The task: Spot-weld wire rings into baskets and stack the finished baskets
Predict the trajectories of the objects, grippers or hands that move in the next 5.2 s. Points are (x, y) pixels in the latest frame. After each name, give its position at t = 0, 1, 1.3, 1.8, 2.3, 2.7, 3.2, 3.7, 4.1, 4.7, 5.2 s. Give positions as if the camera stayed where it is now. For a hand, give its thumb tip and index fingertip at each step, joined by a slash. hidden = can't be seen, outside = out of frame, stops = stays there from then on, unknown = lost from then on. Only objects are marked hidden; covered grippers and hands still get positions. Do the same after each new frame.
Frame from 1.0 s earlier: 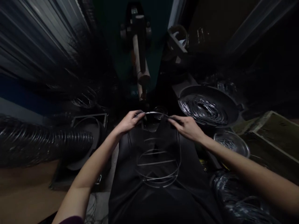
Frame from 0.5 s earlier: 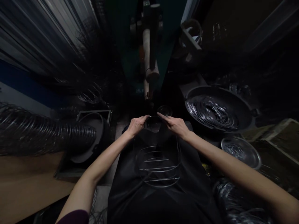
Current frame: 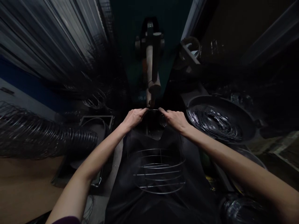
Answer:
round wire basket: (158, 163) (155, 157) (155, 156) (154, 155) (162, 148) (157, 144) (154, 141) (152, 120) (146, 119) (139, 119) (136, 116)
short wire piece: hidden hidden hidden hidden hidden hidden hidden hidden hidden (164, 118) (154, 109)
left hand: (143, 113)/(149, 109) (142, 109)/(145, 110) (144, 109)/(144, 110) (143, 108)/(143, 110) (130, 134)/(135, 136) (134, 137)/(140, 141) (135, 134)/(139, 136) (134, 117)/(137, 117) (130, 117)/(134, 118) (124, 117)/(129, 118) (121, 117)/(125, 119)
right hand: (167, 115)/(159, 107) (164, 110)/(159, 106) (161, 108)/(160, 106) (167, 111)/(166, 115) (190, 117)/(185, 120) (206, 130)/(198, 131) (230, 146)/(225, 144) (239, 162)/(240, 166) (241, 164)/(244, 166) (166, 118)/(166, 119) (155, 110)/(156, 112)

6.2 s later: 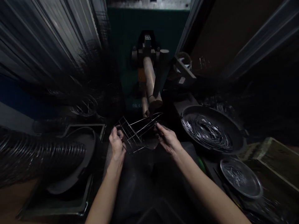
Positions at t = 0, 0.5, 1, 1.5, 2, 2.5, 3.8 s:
round wire basket: (134, 133) (129, 131) (142, 141) (145, 148) (143, 144) (133, 139) (134, 134)
left hand: (116, 126)/(120, 126) (111, 125)/(117, 126) (121, 151)/(125, 148) (129, 141)/(131, 145) (127, 140)/(130, 139) (121, 137)/(124, 137) (120, 129)/(123, 128)
right hand: (155, 122)/(157, 124) (151, 135)/(151, 137) (150, 146)/(149, 149) (201, 165)/(197, 162) unknown

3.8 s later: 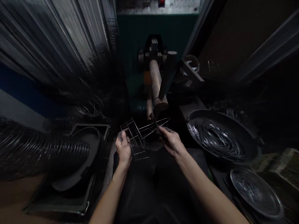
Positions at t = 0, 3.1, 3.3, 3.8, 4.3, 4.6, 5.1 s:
round wire basket: hidden (57, 140) (146, 152) (161, 167) (166, 164) (165, 168) (165, 168)
curved wire handle: hidden hidden hidden hidden hidden (205, 115) (173, 135)
left hand: (124, 131)/(127, 129) outside (115, 148)/(116, 155) (153, 153)/(147, 158) (154, 142)/(154, 141) (223, 147)/(220, 145) (182, 139)/(177, 137)
right hand: (157, 126)/(158, 127) (147, 171)/(152, 140) (161, 173)/(168, 140) (217, 143)/(221, 143) (224, 128)/(222, 127) (220, 106)/(221, 111) (174, 150)/(173, 147)

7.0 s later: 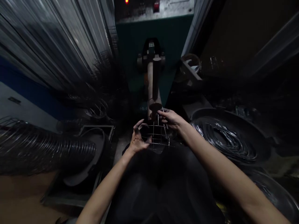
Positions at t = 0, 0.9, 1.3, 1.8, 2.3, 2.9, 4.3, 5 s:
round wire basket: (155, 135) (155, 132) (154, 131) (154, 131) (150, 133) (150, 134) (165, 187) (157, 165)
curved wire handle: (162, 117) (160, 118) (160, 118) (160, 115) (158, 115) (157, 118) (159, 142) (157, 144)
left hand: (151, 137)/(142, 121) (149, 132)/(138, 114) (148, 131)/(139, 113) (148, 130)/(138, 113) (144, 131)/(136, 117) (143, 131)/(133, 115) (147, 168)/(141, 147) (160, 129)/(167, 135)
right hand: (155, 111)/(158, 112) (151, 111)/(155, 110) (150, 111)/(156, 110) (159, 107)/(157, 111) (157, 104)/(155, 107) (151, 105)/(155, 109) (177, 171)/(172, 154) (160, 161)/(156, 159)

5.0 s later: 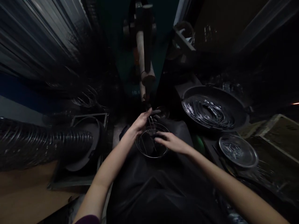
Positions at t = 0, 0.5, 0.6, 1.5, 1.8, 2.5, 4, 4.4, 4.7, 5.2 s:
round wire basket: (152, 141) (151, 140) (151, 141) (156, 143) (157, 144) (151, 129) (149, 107) (149, 109) (147, 110) (145, 109)
curved wire handle: (151, 121) (155, 120) (155, 118) (151, 114) (161, 116) (155, 102) (153, 91) (156, 89) (152, 91) (151, 94)
left hand: (153, 107)/(160, 112) (154, 160)/(154, 148) (152, 162)/(154, 152) (155, 160)/(159, 147) (153, 158)/(156, 148) (149, 134)/(143, 119) (143, 111)/(137, 98) (142, 110)/(136, 96) (140, 112)/(132, 97) (138, 109)/(127, 96)
right hand: (154, 136)/(151, 136) (159, 136)/(157, 128) (158, 136)/(157, 125) (157, 124)/(158, 126) (163, 125)/(162, 125) (150, 114)/(152, 113) (144, 91)/(149, 90) (152, 85)/(154, 87) (149, 81)/(152, 87) (142, 84)/(148, 88)

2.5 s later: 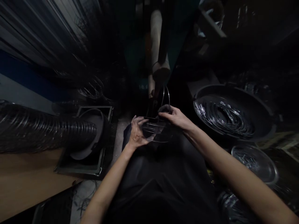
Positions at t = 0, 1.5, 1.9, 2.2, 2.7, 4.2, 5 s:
round wire basket: (157, 129) (157, 105) (157, 107) (155, 108) (153, 107) (162, 141) (159, 174)
curved wire handle: (166, 101) (165, 87) (168, 85) (164, 87) (161, 90) (167, 109) (158, 115)
left hand: (154, 135)/(150, 118) (150, 108)/(145, 94) (149, 108)/(144, 91) (146, 109)/(139, 92) (145, 106)/(134, 90) (150, 114)/(150, 120) (142, 120)/(152, 112)
right hand: (158, 113)/(160, 112) (154, 86)/(159, 85) (163, 80)/(166, 82) (161, 75)/(164, 82) (153, 78)/(159, 83) (182, 110)/(173, 108) (170, 121)/(162, 113)

